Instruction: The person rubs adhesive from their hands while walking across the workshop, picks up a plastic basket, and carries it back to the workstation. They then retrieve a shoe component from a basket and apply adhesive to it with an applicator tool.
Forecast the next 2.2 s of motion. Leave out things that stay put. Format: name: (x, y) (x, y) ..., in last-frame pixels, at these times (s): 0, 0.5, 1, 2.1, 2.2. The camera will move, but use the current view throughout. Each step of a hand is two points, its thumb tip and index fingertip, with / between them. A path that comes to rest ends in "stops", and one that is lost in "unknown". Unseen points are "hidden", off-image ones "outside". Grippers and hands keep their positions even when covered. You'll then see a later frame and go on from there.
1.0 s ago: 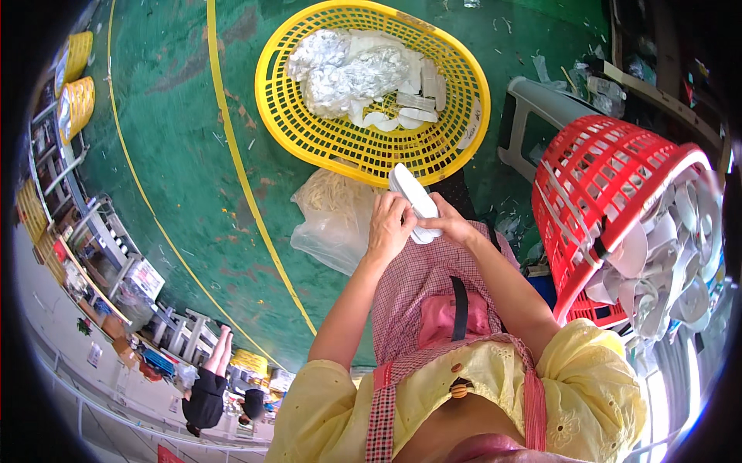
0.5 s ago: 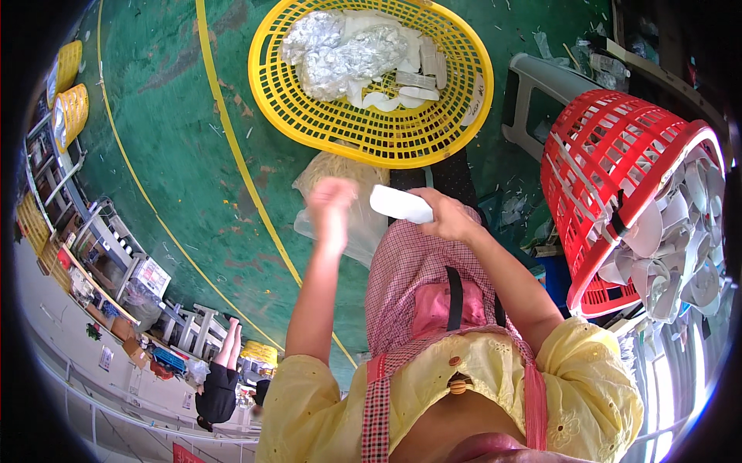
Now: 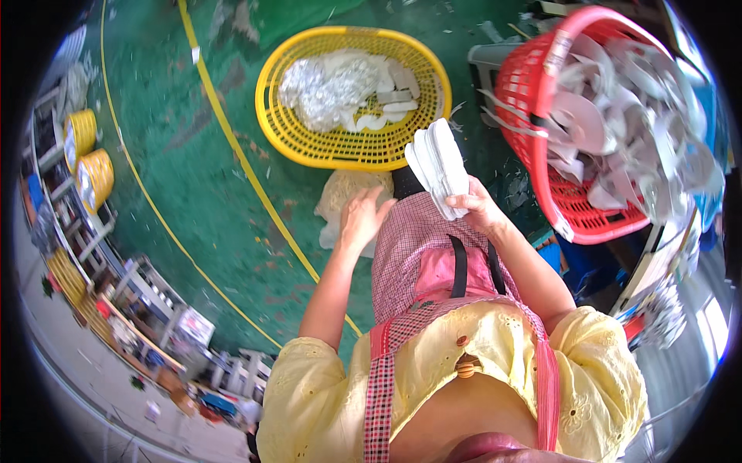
stack of white shoe components: (439, 168) (590, 241) (649, 276) (677, 238) (677, 236)
green adhesive applicator: hidden hidden (698, 324) (675, 275) (675, 275)
left hand: (394, 207)/(374, 193) (595, 269)/(598, 233) (641, 288)/(640, 268) (671, 250)/(670, 238) (672, 249)/(671, 236)
right hand: (451, 203)/(437, 177) (565, 279)/(589, 248) (663, 273)/(667, 255) (674, 270)/(674, 272) (674, 271)/(674, 272)

